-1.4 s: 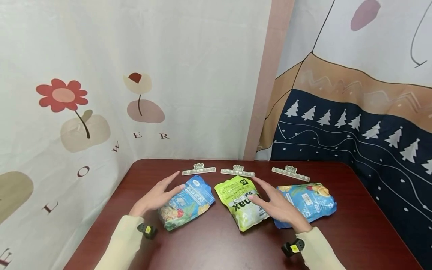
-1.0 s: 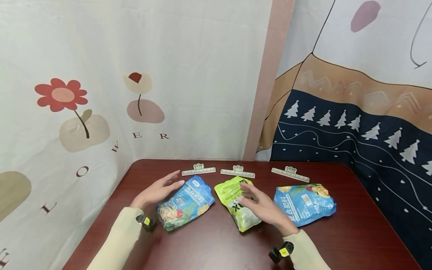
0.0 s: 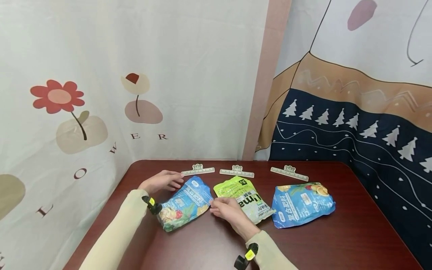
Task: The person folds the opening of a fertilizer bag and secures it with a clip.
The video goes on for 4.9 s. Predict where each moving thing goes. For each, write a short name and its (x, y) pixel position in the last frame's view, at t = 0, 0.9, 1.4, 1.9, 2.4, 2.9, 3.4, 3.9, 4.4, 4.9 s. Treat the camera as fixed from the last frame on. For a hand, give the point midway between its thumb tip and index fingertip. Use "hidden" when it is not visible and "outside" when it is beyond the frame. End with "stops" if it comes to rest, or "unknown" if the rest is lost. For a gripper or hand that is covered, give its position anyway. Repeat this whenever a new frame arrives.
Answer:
blue fertilizer bag: (185, 204) (185, 204) (184, 204) (181, 201) (180, 197) (182, 196) (185, 197) stops
left hand: (177, 178) (181, 183) (179, 185) (176, 179) (168, 173) (159, 175) (156, 182) (155, 187) (154, 189) (152, 183)
right hand: (206, 203) (200, 207) (200, 207) (195, 199) (193, 192) (193, 189) (196, 188) (196, 193) (195, 194) (192, 188)

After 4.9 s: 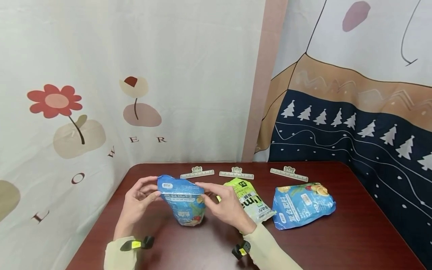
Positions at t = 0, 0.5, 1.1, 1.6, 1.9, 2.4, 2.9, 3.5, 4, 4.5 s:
blue fertilizer bag: (185, 202) (185, 204) (186, 208) stops
left hand: (152, 186) (158, 193) (159, 196) (160, 195) (163, 195) (171, 195) (173, 196) (171, 196) stops
right hand: (192, 191) (192, 193) (192, 198) (192, 198) (190, 198) (180, 197) (176, 197) (181, 198) stops

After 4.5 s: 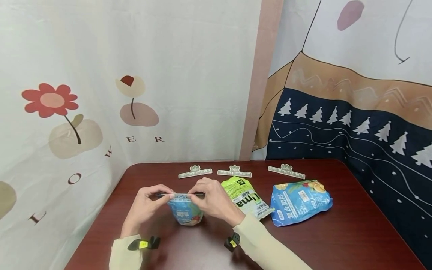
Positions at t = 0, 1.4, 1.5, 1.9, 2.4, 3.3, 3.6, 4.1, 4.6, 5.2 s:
left hand: (167, 196) (160, 195) (160, 195) (156, 196) stops
right hand: (182, 197) (190, 196) (191, 196) (193, 197) (193, 197) (194, 181) (192, 177) (191, 171) stops

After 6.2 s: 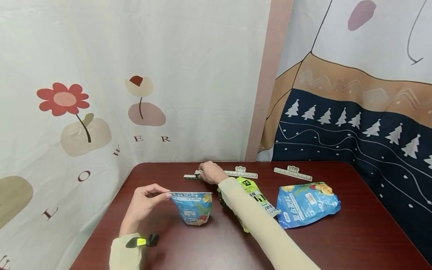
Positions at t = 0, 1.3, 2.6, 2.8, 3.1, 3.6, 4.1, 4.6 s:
white piano-pattern clip: (199, 176) (197, 176) (197, 176) (197, 178) (195, 180) (191, 186) (189, 189) (187, 191)
right hand: (192, 173) (192, 173) (198, 173) (199, 173) (198, 175) (193, 182) (190, 187) (186, 190)

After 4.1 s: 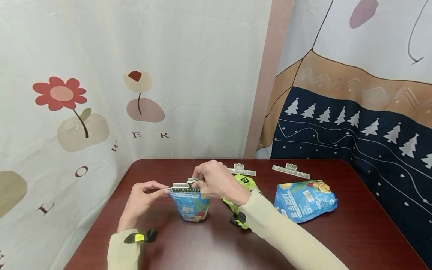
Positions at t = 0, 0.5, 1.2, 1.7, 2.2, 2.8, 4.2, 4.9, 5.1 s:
white piano-pattern clip: (188, 187) (186, 188) (182, 189) (181, 189) (181, 190) (184, 191) (188, 186) (190, 178) (190, 177)
left hand: (161, 191) (160, 191) (158, 192) (158, 193) (158, 193) (159, 193) (163, 188) (165, 182) (165, 181)
right hand: (189, 184) (185, 187) (179, 188) (176, 190) (175, 190) (181, 184) (198, 195) (200, 186) (200, 184)

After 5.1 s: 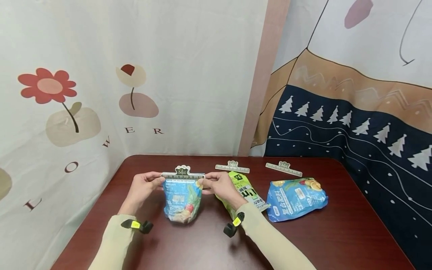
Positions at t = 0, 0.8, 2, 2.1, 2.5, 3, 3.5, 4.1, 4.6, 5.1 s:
white piano-pattern clip: (183, 175) (184, 179) (188, 183) stops
left hand: (158, 177) (161, 182) (164, 177) (166, 175) (183, 174) (209, 189) (213, 193) (213, 191) (214, 186) (216, 179)
right hand: (193, 182) (193, 185) (195, 179) (196, 178) (213, 171) (235, 171) (239, 179) (240, 180) (244, 177) (249, 175)

